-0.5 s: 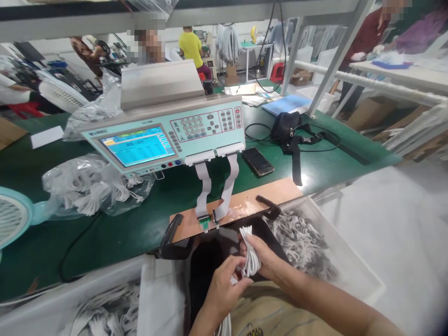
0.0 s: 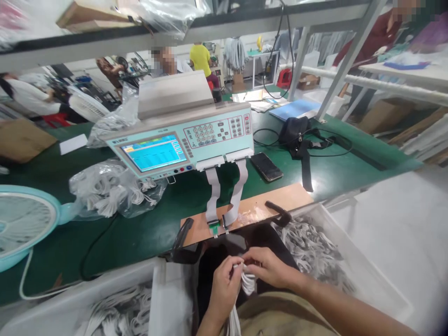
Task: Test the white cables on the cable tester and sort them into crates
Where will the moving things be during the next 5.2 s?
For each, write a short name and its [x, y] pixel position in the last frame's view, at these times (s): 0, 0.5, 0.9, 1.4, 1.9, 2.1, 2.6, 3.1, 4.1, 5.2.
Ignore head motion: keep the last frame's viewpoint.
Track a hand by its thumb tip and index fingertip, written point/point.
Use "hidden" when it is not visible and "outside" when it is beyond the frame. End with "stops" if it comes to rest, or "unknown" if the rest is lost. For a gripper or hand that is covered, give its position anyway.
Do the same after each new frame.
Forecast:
coiled white cable: [246, 278] [232, 257] [229, 257] [227, 254] stops
coiled white cable: [233, 321] [226, 295] [219, 296] [218, 294] [226, 292] [225, 291] [220, 270] [221, 277] [224, 291] [219, 273]
left hand: [240, 265]/[244, 266] [222, 250]/[223, 247] [219, 247]/[223, 244] [219, 243]/[223, 250] [219, 241]/[223, 249] [219, 241]/[223, 249] [214, 237]/[221, 246] [216, 236]/[221, 245] [217, 237]/[225, 243] [211, 240]/[222, 240]
right hand: [246, 267]/[240, 266] [229, 238]/[231, 244] [225, 237]/[229, 243] [223, 236]/[228, 242] [223, 236]/[226, 240] [223, 235]/[227, 242] [224, 236]/[225, 243] [223, 238]/[228, 245] [226, 241]/[234, 244] [225, 236]/[232, 243]

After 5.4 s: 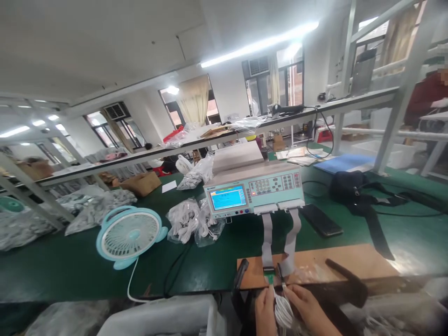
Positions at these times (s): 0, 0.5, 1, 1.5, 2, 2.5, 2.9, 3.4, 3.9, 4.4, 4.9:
coiled white cable: [281, 330] outside outside outside outside outside outside outside outside outside outside
left hand: [272, 285]/[280, 296] [274, 287]/[285, 297] [287, 295]/[293, 312] [293, 314]/[293, 310] outside outside outside outside outside outside outside

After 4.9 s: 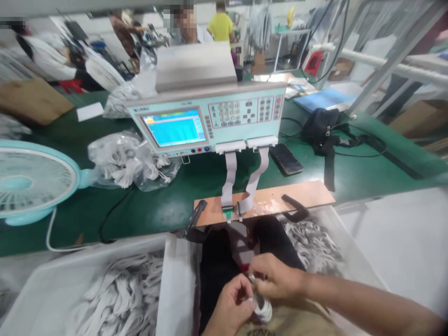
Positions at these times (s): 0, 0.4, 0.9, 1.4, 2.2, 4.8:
coiled white cable: [261, 304] [245, 243] [243, 239] [242, 233] [242, 231] hidden
left hand: [257, 300]/[248, 296] [234, 244]/[233, 233] [234, 227]/[235, 229] [230, 225]/[235, 228] [229, 221]/[234, 233] unknown
right hand: [258, 284]/[255, 285] [240, 222]/[241, 227] [240, 220]/[242, 227] [238, 217]/[238, 225] [238, 219]/[237, 224] unknown

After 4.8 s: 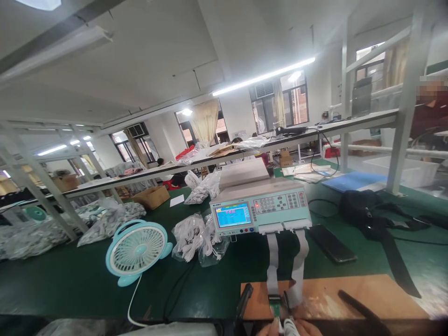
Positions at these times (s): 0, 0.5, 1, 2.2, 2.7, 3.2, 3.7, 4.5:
coiled white cable: hidden hidden outside outside [291, 335] outside hidden hidden

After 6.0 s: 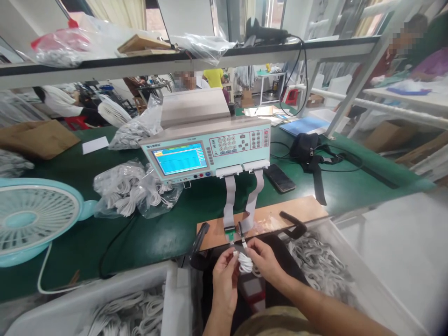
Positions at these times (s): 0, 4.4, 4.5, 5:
coiled white cable: hidden [252, 271] [279, 268] [261, 284]
coiled white cable: hidden hidden [244, 296] outside
left hand: [238, 254]/[235, 249] [245, 265]/[238, 271] [245, 274]/[241, 276] [262, 302]/[264, 293]
right hand: [246, 248]/[249, 253] [263, 261]/[267, 269] [276, 259]/[283, 268] [264, 266]/[259, 263]

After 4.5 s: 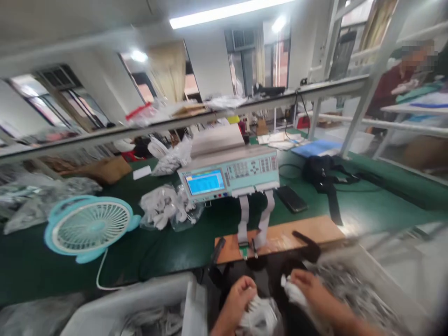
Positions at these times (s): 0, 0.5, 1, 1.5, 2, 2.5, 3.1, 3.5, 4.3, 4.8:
coiled white cable: [294, 292] [274, 304] [275, 310] outside outside outside [270, 298] [262, 283] [259, 275] [259, 273]
coiled white cable: [258, 315] outside outside outside outside outside [271, 321] [260, 305] [257, 295] [259, 293]
left hand: [259, 292]/[255, 296] [274, 320]/[276, 310] [268, 306]/[271, 314] [259, 308]/[260, 322] [267, 323]/outside unknown
right hand: [290, 281]/[299, 293] [277, 286]/[273, 283] [281, 297]/[274, 283] [272, 334]/[269, 334] outside outside [264, 276]/[266, 284] [257, 261]/[259, 270] [255, 258]/[257, 267] [255, 258]/[256, 266]

